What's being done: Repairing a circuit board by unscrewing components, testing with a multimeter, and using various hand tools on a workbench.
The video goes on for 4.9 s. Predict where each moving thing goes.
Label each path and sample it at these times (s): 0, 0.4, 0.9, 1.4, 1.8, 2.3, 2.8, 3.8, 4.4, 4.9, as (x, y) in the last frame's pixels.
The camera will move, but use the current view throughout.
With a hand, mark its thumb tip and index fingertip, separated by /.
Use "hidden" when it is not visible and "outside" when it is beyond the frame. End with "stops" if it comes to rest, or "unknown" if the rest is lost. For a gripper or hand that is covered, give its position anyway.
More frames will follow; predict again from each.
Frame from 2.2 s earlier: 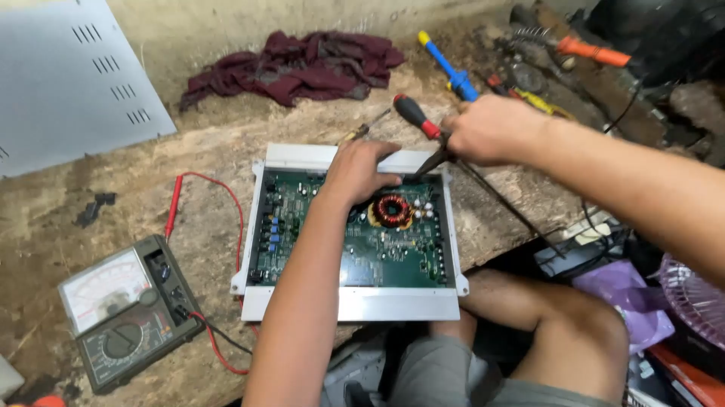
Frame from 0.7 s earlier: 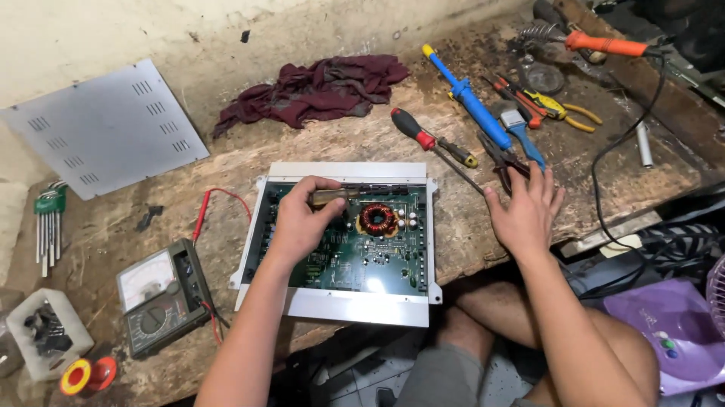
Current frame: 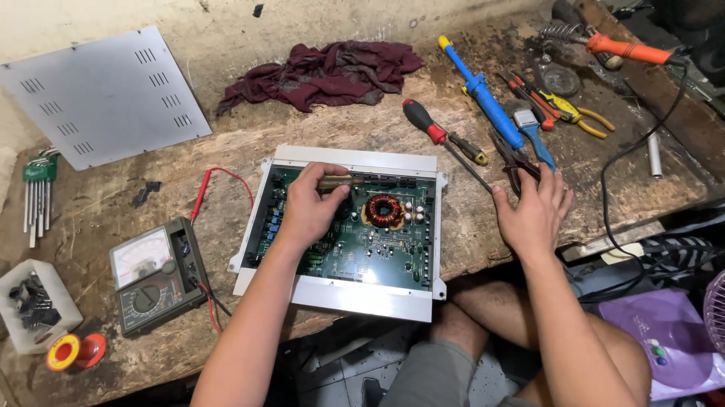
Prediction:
long-nose pliers with dark red handles: (512, 162) (512, 162) (512, 162) (510, 161) (510, 162) (510, 163) (510, 164) (252, 141) (324, 149) (292, 170)
amber-handled screwdriver: (338, 181) (336, 180) (337, 173) (338, 162) (352, 166) (356, 176) (357, 175) hidden (350, 171) hidden
left hand: (344, 188)/(343, 173) (342, 185)/(341, 171) (345, 175)/(327, 151) (352, 159)/(350, 155) (368, 170)/(363, 160) (368, 186)/(376, 170) (377, 181)/(383, 173) (378, 184)/(374, 191) (379, 182)/(367, 199) (370, 186)/(379, 188)
right hand: (496, 190)/(521, 173) (496, 191)/(521, 174) (498, 190)/(520, 173) (505, 190)/(518, 174) (504, 189)/(517, 174) (505, 188)/(518, 175) (509, 183)/(523, 171) (267, 162)/(248, 140) (328, 177)/(323, 151) (307, 179)/(271, 165)

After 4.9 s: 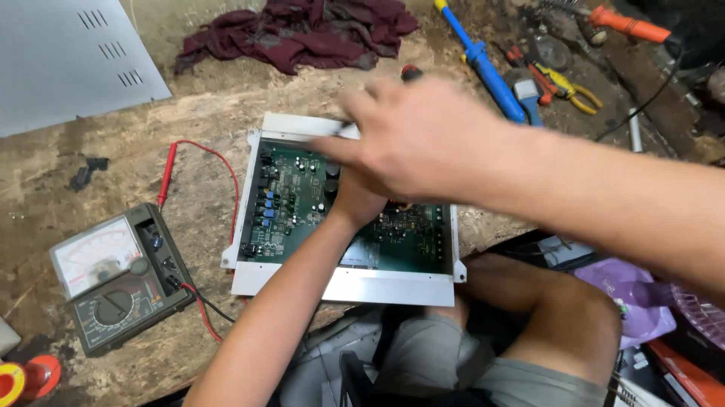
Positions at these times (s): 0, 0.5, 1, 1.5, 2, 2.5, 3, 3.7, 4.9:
long-nose pliers with dark red handles: (334, 145) (318, 134) (294, 90) (359, 102) (522, 149) (520, 159) stops
amber-handled screwdriver: hidden hidden hidden (371, 139) (368, 116) (518, 75) (487, 95) stops
small yellow and black screwdriver: (477, 124) (477, 124) (477, 124) (477, 124) (477, 124) (477, 124) (465, 107) (481, 152) (452, 112)
left hand: (389, 162)/(395, 165) (398, 154)/(403, 160) (403, 152)/(405, 162) (407, 149)/(408, 162) (401, 133)/(394, 149) (457, 124)/(443, 121) (406, 117)/(393, 120) (406, 114)/(391, 122) (409, 113)/(395, 132)
right hand: (356, 157)/(307, 139) (335, 153)/(303, 129) (323, 115)/(290, 82) (370, 134)/(353, 86) (522, 168)/(532, 143) (516, 75)/(517, 68) (473, 117)/(481, 112) (480, 161)/(482, 147) (461, 106)/(453, 106)

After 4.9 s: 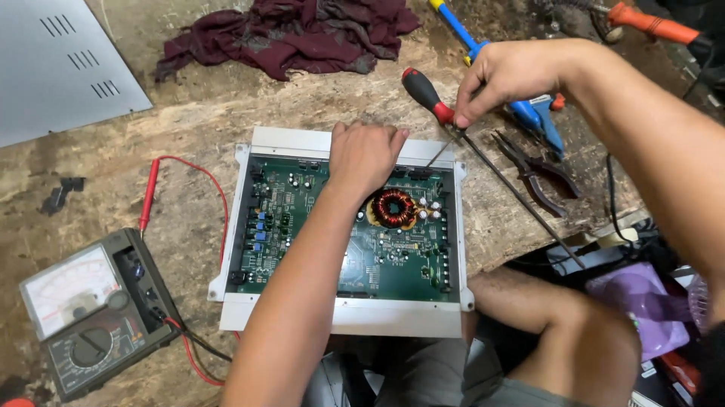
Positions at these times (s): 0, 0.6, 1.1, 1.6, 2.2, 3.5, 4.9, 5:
long-nose pliers with dark red handles: (530, 168) (530, 168) (530, 168) (530, 168) (530, 168) (530, 168) (501, 98) (499, 107)
small yellow and black screwdriver: (455, 132) (470, 141) (467, 134) (468, 139) (448, 151) (452, 112) (475, 99) (479, 98)
left hand: (407, 130)/(393, 148) (404, 205)/(404, 196) (411, 191)/(411, 189) (419, 191)/(410, 192) (420, 187)/(412, 193) (480, 114)/(452, 81) (500, 90)/(486, 106) (502, 89)/(480, 111)
right hand: (465, 125)/(456, 123) (469, 136)/(472, 133) (462, 134)/(466, 127) (459, 132)/(467, 126) (439, 155)/(456, 140) (410, 53)/(429, 67) (522, 84)/(512, 99) (507, 83)/(495, 104)

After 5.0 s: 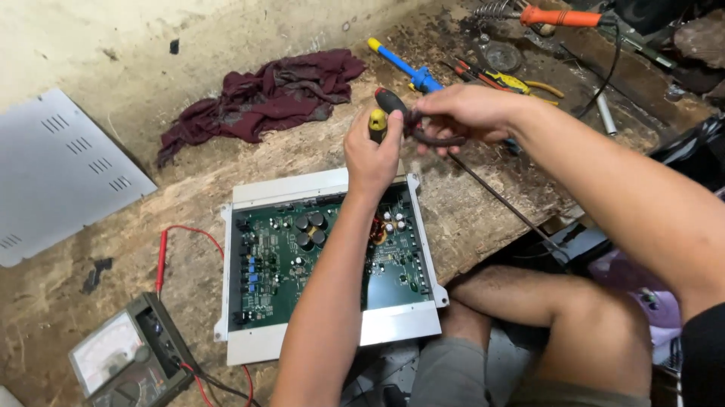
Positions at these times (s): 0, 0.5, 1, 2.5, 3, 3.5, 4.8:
long-nose pliers with dark red handles: (417, 122) (411, 108) (423, 128) (474, 153) (471, 149) (447, 145) (447, 145)
amber-handled screwdriver: (439, 115) (439, 115) (439, 115) (439, 115) (439, 115) (439, 115) (464, 172)
small yellow and black screwdriver: (377, 123) (377, 124) (379, 126) (312, 129) (325, 139) hidden hidden
left hand: (398, 111)/(389, 131) (395, 113)/(382, 138) (396, 119)/(390, 136) (318, 104)/(326, 122) (337, 134)/(313, 131) (330, 136)/(297, 133) (328, 136)/(306, 135)
right hand: (412, 103)/(412, 121) (412, 84)/(432, 111) (405, 108)/(426, 130) (473, 170)/(495, 164) (476, 165)/(493, 162) (462, 126)/(461, 120) (445, 173)/(458, 170)

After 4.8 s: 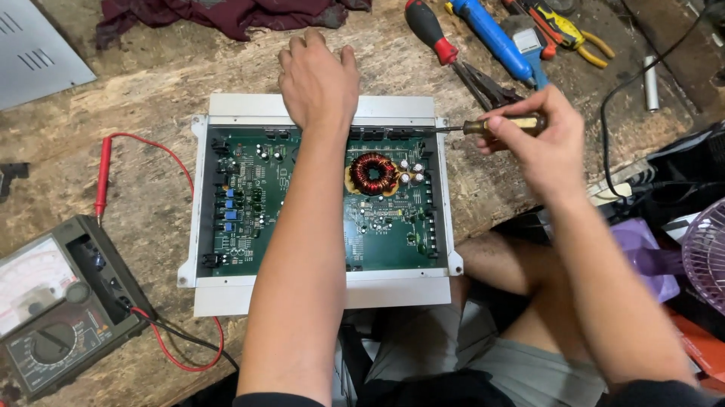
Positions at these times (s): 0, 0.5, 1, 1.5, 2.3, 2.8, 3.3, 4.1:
long-nose pliers with dark red handles: (489, 89) (489, 89) (489, 89) (489, 89) (489, 89) (480, 85) (490, 88) (536, 103)
amber-handled screwdriver: (504, 125) (475, 127) (473, 129) (472, 124) (523, 111) (517, 115) (521, 112) (522, 121)
left hand: (346, 47)/(315, 40) (348, 47)/(326, 50) (345, 52)/(325, 54) (352, 53)/(333, 61) (523, 123)/(512, 108) (499, 121)/(507, 100) (497, 115)/(508, 105) (519, 128)/(504, 118)
right hand: (496, 121)/(516, 121) (458, 136)/(496, 131) (459, 136)/(497, 136) (466, 134)/(486, 123) (590, 59)/(565, 50) (512, 142)/(532, 122) (522, 118)/(522, 104) (548, 117)/(547, 117)

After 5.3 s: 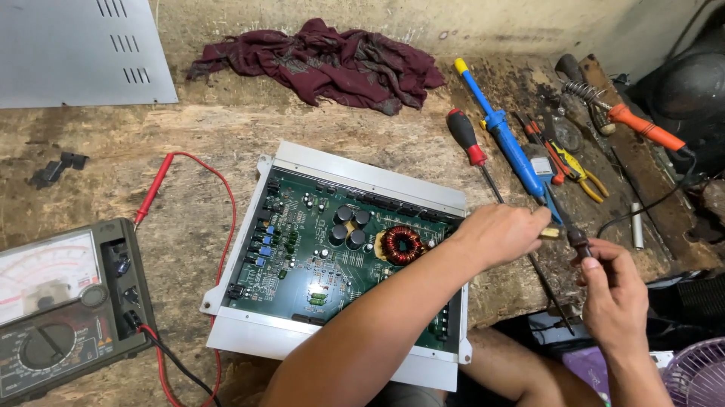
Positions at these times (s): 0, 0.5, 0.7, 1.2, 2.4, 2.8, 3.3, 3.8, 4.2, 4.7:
long-nose pliers with dark red handles: (580, 244) (637, 254) (658, 247) outside (655, 345) (580, 400) (567, 391) (557, 361) (526, 312) (525, 307)
amber-handled screwdriver: (546, 232) (545, 230) (542, 230) (544, 228) (497, 132) (388, 174) (387, 189) (386, 189) (379, 190) (378, 196)
left hand: (541, 242)/(532, 229) (534, 233)/(528, 231) (534, 241)/(524, 227) (518, 225)/(525, 226) (533, 118)/(519, 151) (411, 171)/(396, 170) (407, 183)/(390, 191) (405, 188)/(392, 189) (390, 194)/(386, 183) (384, 212)/(391, 191)
right hand: (591, 259)/(587, 258) (599, 288)/(666, 245) (609, 282)/(659, 262) (644, 282)/outside (619, 354)/(683, 326) outside/(598, 380) outside/(585, 375) (540, 379)/(568, 348) (518, 331)/(536, 299) (509, 325)/(536, 295)

